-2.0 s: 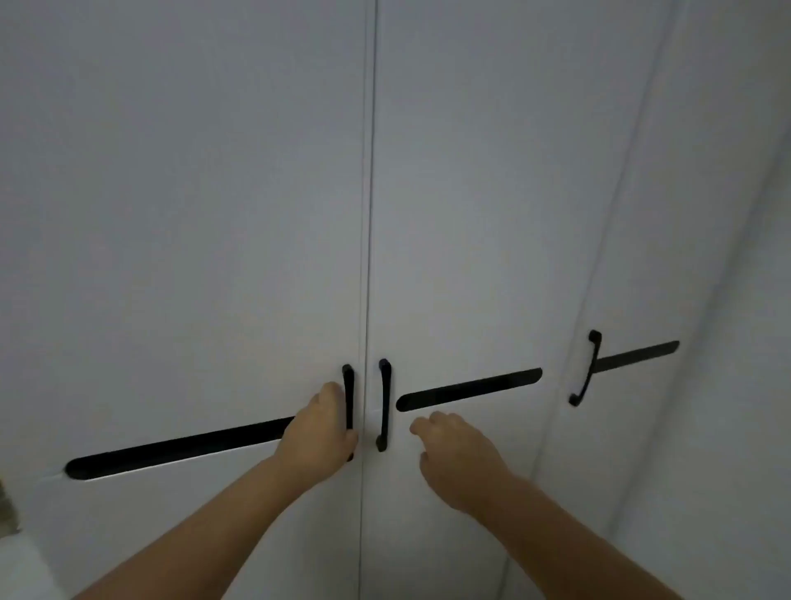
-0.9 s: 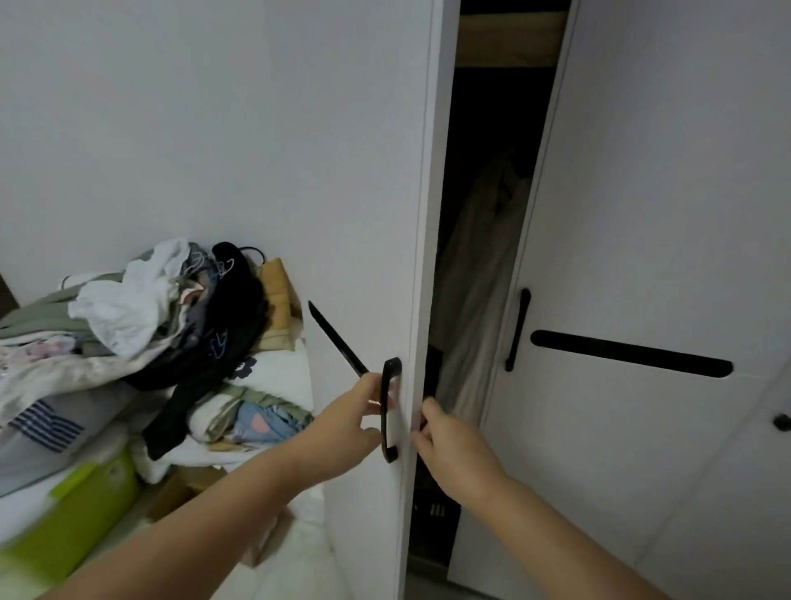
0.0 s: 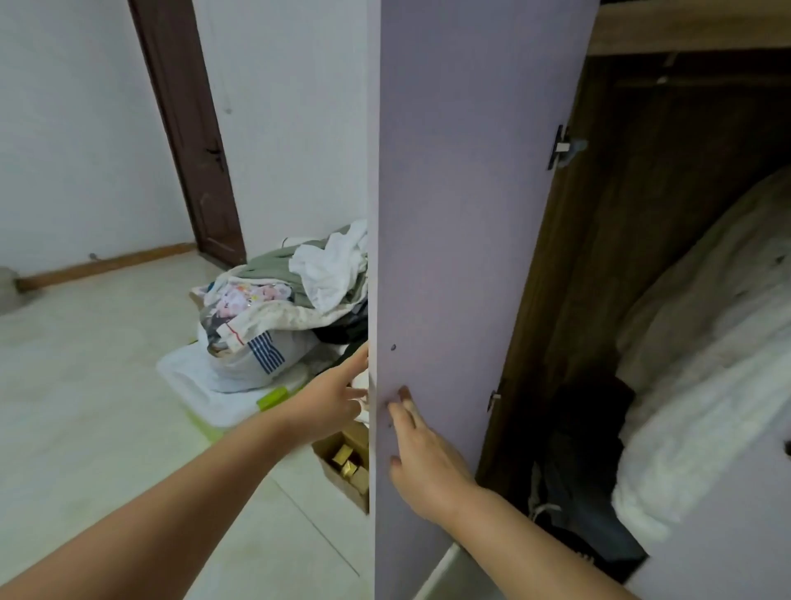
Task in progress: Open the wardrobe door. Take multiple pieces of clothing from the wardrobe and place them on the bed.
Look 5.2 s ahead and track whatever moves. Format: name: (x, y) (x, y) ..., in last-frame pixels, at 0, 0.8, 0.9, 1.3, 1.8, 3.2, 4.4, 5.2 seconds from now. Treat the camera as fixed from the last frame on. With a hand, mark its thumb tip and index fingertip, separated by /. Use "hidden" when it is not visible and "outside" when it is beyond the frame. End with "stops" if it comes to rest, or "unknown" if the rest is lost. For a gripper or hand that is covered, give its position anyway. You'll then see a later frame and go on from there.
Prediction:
white and lavender wardrobe door: (455, 272) (432, 278) stops
white and lavender wardrobe door: (735, 538) (735, 538) (735, 538) (735, 538) outside outside hidden hidden
left hand: (348, 406)/(399, 332) (434, 429)/(444, 404) (472, 436)/(482, 411) (642, 443)/(644, 418) (735, 423)/(730, 394) outside outside outside
right hand: (387, 450)/(384, 389) (495, 481)/(489, 485) (542, 490)/(538, 501) outside/(774, 474) outside outside unknown

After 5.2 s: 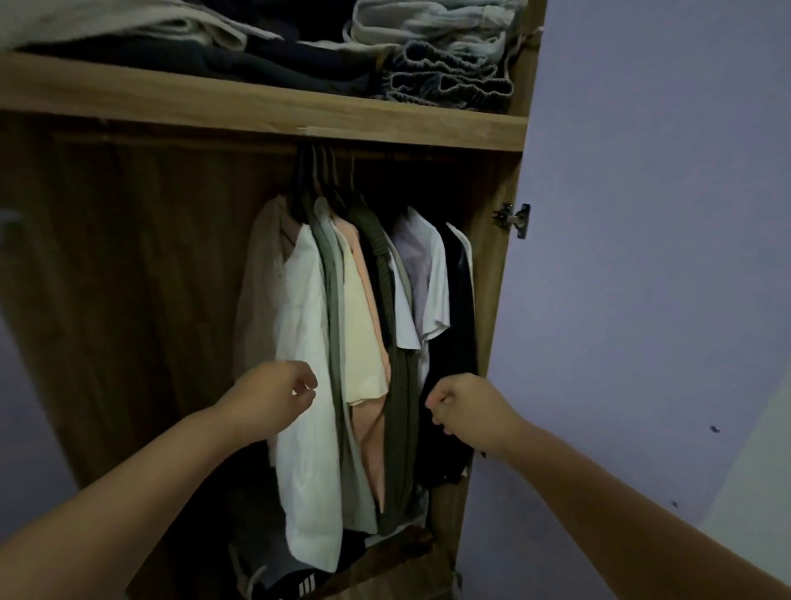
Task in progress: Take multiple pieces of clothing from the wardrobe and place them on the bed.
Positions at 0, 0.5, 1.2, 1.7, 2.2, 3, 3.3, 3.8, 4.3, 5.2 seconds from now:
cream padded jacket on black hanger: (307, 396) (307, 396) (301, 336) (281, 314) (295, 317) (354, 375) (369, 408) (428, 523) outside hidden
left hand: (315, 383)/(318, 375) (265, 340)/(268, 336) (260, 274)/(266, 271) (230, 251)/(237, 247) (226, 242)/(236, 236) (269, 265)/(266, 279) (271, 278)/(261, 300) (342, 315)/(321, 347) outside unknown
right hand: (438, 399)/(434, 414) (348, 322)/(331, 319) (291, 250)/(290, 227) (271, 247)/(262, 216) (295, 251)/(284, 220) (410, 299)/(374, 275) (427, 319)/(418, 317) (583, 458)/(566, 463) unknown

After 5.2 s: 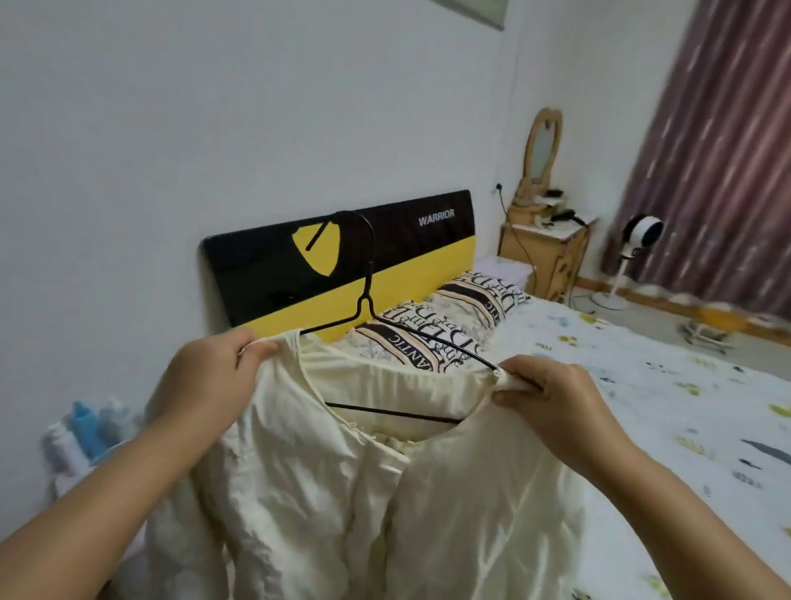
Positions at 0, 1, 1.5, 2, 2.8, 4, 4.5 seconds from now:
cream padded jacket on black hanger: (377, 501) (544, 403) (530, 385) (523, 422) (519, 407) stops
left hand: (271, 333)/(254, 367) (491, 313)/(479, 327) (506, 326)/(495, 333) (508, 364)/(497, 368) (521, 361)/(520, 364) (382, 355)/(375, 351) outside
right hand: (494, 396)/(497, 385) (620, 378)/(622, 371) (595, 366)/(595, 368) (581, 402)/(580, 405) (559, 382)/(559, 386) (429, 340)/(417, 332) (125, 459)/(104, 443)

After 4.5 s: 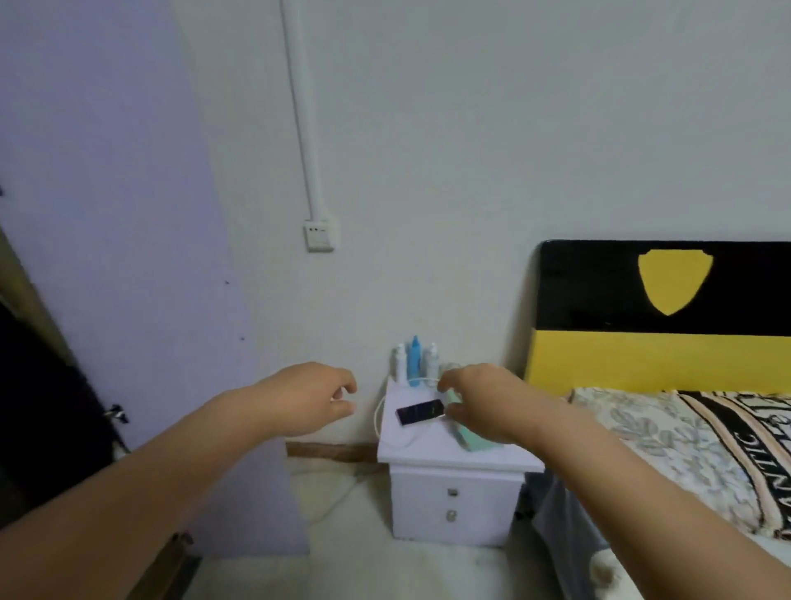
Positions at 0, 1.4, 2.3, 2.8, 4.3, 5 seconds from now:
olive green shirt on blue hanger: hidden outside outside outside outside (271, 358)
left hand: (359, 400)/(360, 386) outside outside outside outside (229, 250)/(216, 256)
right hand: (441, 399)/(431, 378) outside outside outside outside (355, 308)/(339, 315)

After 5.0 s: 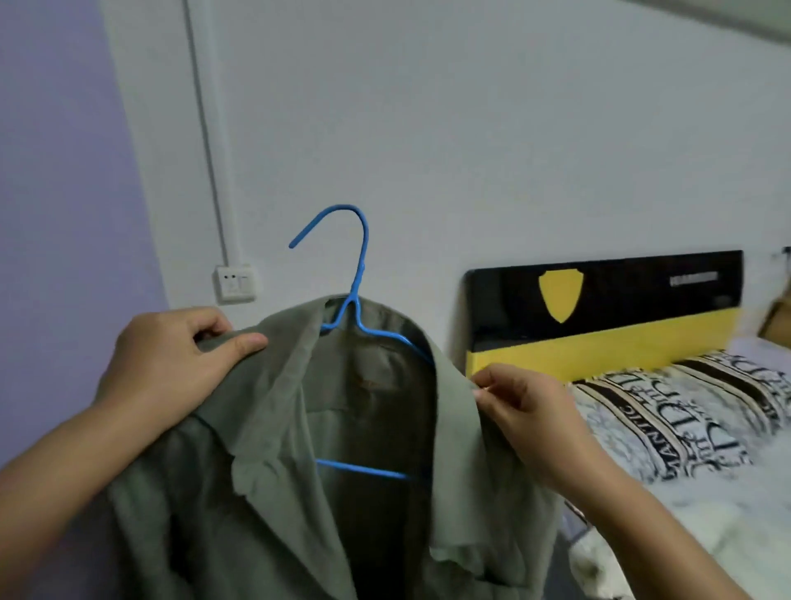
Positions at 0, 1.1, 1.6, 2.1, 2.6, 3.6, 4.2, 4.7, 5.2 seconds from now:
olive green shirt on blue hanger: (352, 482) outside outside outside outside outside outside stops
left hand: (272, 341)/(238, 349) outside outside outside outside outside outside (770, 429)/(759, 430) (659, 354)/(644, 351)

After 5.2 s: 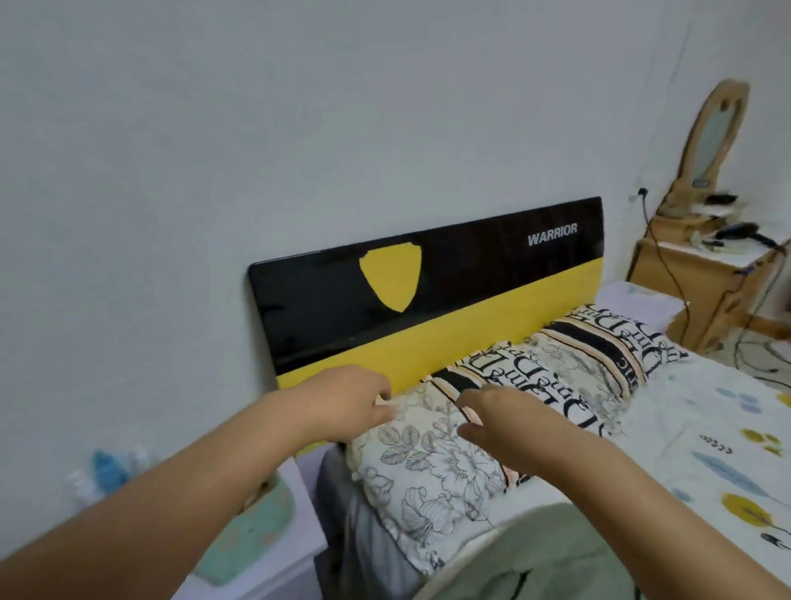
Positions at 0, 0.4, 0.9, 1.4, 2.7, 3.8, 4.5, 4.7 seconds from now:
left hand: (397, 406)/(392, 393) (210, 495)/(204, 466) unknown
right hand: (451, 420)/(450, 392) (302, 461)/(294, 419) outside unknown

